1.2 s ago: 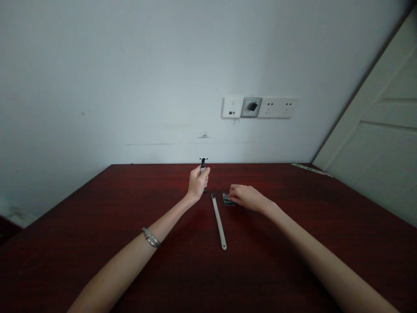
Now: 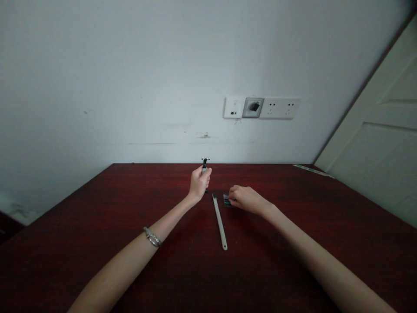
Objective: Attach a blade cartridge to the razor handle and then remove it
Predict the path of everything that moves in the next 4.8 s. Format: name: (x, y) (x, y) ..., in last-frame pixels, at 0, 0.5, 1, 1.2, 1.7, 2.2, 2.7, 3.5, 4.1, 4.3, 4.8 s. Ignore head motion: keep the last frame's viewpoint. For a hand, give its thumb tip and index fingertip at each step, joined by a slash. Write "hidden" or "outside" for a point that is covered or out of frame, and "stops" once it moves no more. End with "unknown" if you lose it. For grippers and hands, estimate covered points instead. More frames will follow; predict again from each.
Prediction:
gray and black razor handle: (204, 172) (204, 173) (204, 173) (206, 174) (207, 174) (208, 174) (204, 172) (205, 172) (204, 171) (203, 170) (205, 161)
black and green blade cartridge: hidden hidden (229, 193) (229, 188) (224, 174) (224, 174) (223, 170) (223, 171) (222, 170) (222, 168) (223, 154)
left hand: (213, 169)/(206, 176) (214, 169)/(208, 175) (217, 171)/(213, 175) (219, 172)/(217, 175) (221, 174)/(220, 172) (222, 173)/(220, 175) (218, 169)/(216, 172) (218, 169)/(215, 172) (218, 169)/(215, 171) (216, 166)/(214, 170) (206, 154)/(211, 157)
right hand: (230, 199)/(234, 204) (231, 198)/(232, 202) (232, 192)/(231, 195) (231, 187)/(229, 190) (228, 172)/(225, 176) (225, 170)/(222, 174) (232, 171)/(227, 168) (228, 173)/(224, 170) (227, 171)/(223, 170) (227, 170)/(223, 168) (229, 157)/(225, 156)

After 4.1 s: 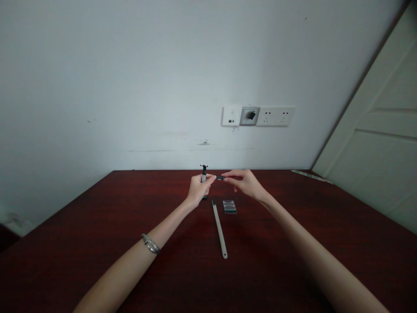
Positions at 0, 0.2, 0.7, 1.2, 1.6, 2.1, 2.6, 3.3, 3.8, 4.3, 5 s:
gray and black razor handle: (203, 179) (202, 178) (204, 170) (218, 183) (215, 181) (219, 183) (218, 184) stops
black and green blade cartridge: (220, 177) (220, 176) (221, 163) (221, 163) (220, 164) (218, 165) (218, 166) stops
left hand: (216, 176)/(214, 179) (214, 174)/(213, 177) (205, 163)/(210, 166) (225, 179)/(220, 183) (221, 179)/(222, 182) (220, 178)/(224, 188) (219, 178)/(222, 188) stops
right hand: (225, 179)/(222, 177) (225, 178)/(222, 176) (227, 165)/(223, 164) (229, 165)/(224, 163) (227, 166)/(223, 164) (226, 168)/(221, 166) (225, 169)/(220, 166) stops

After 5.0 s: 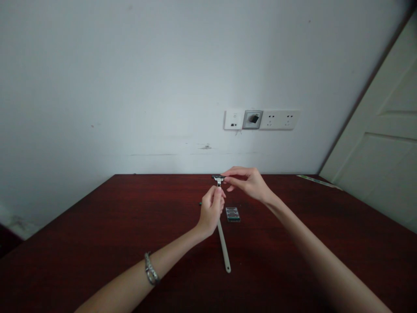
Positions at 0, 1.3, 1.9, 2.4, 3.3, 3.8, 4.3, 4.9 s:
gray and black razor handle: (219, 195) (219, 195) (218, 195) (218, 194) (217, 193) (213, 192) (212, 187) (217, 196)
black and green blade cartridge: (218, 177) (218, 177) (218, 177) (217, 177) (216, 176) (211, 172) (205, 170) (219, 173)
left hand: (220, 188)/(223, 199) (219, 188)/(223, 198) (219, 188)/(223, 199) (219, 188)/(222, 198) (219, 186)/(221, 195) (213, 183)/(219, 189) (213, 178)/(216, 181) (223, 187)/(220, 187)
right hand: (226, 181)/(221, 177) (226, 181)/(221, 179) (226, 181)/(220, 179) (225, 181)/(220, 179) (226, 179)/(219, 172) (229, 176)/(224, 173) (227, 199)/(224, 196) (217, 206)/(219, 208)

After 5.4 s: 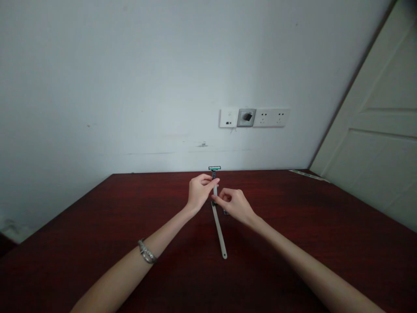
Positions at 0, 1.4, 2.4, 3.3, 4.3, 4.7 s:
gray and black razor handle: (215, 187) (218, 191) (209, 219) (206, 224) (203, 227) (203, 227)
black and green blade cartridge: (215, 168) (215, 171) (206, 201) (203, 205) (197, 208) (197, 208)
left hand: (219, 179)/(215, 182) (221, 183)/(217, 185) (188, 176)/(187, 181) (186, 178)/(185, 183) (193, 192)/(191, 193) (200, 200)/(201, 198)
right hand: (214, 196)/(223, 205) (217, 199)/(224, 208) (211, 227)/(217, 231) (203, 231)/(208, 229) (213, 204)/(223, 212) (236, 189)/(240, 195)

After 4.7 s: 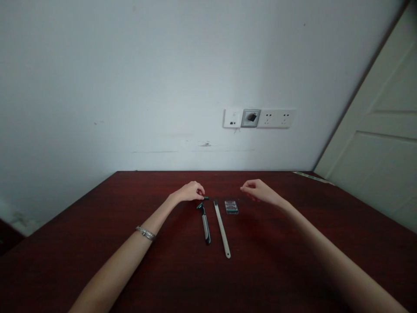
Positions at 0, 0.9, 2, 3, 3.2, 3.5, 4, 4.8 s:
black and green blade cartridge: (205, 197) (205, 195) (223, 191) (233, 204) stops
left hand: (204, 198)/(205, 196) (203, 197)/(203, 196) (221, 192)/(222, 192) (197, 182)/(196, 185) stops
right hand: (240, 188)/(245, 193) (245, 192)/(248, 197) (229, 193)/(228, 193) (238, 205)/(238, 205) (238, 205)/(237, 205) (238, 205)/(237, 205) (237, 206)/(237, 206) (236, 202)/(237, 205)

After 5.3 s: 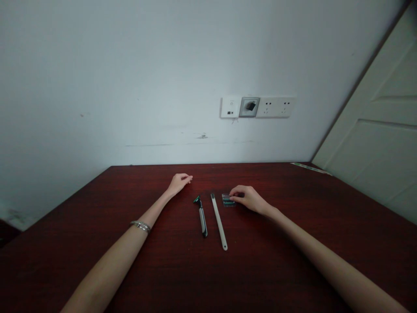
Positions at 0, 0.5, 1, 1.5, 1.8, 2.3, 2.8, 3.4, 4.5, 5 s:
gray and black razor handle: (203, 219) (203, 219) (203, 219) (203, 219) (203, 219) (199, 219) (215, 209) (297, 203) (298, 211) (307, 222)
black and green blade cartridge: (197, 200) (197, 200) (197, 200) (197, 200) (197, 200) (194, 202) (210, 192) (286, 190) (285, 195) (293, 202)
long white cleaning brush: (219, 222) (219, 222) (219, 222) (219, 222) (219, 222) (219, 222) (219, 222) (219, 222) (219, 220) (220, 212)
left hand: (192, 177)/(192, 181) (191, 177)/(192, 181) (191, 177)/(191, 181) (188, 178)/(189, 182) (187, 179)/(188, 184) (186, 181)/(186, 185) (186, 182)/(187, 186) (195, 190)/(196, 194) (221, 236)/(222, 244) (224, 226)/(222, 229)
right hand: (230, 198)/(230, 197) (230, 198)/(229, 197) (237, 190)/(234, 191) (239, 190)/(235, 189) (206, 214)/(205, 211) (193, 226)/(202, 223) (215, 216)/(220, 219) (294, 207)/(300, 214) (287, 203)/(293, 212) (250, 231)/(249, 234)

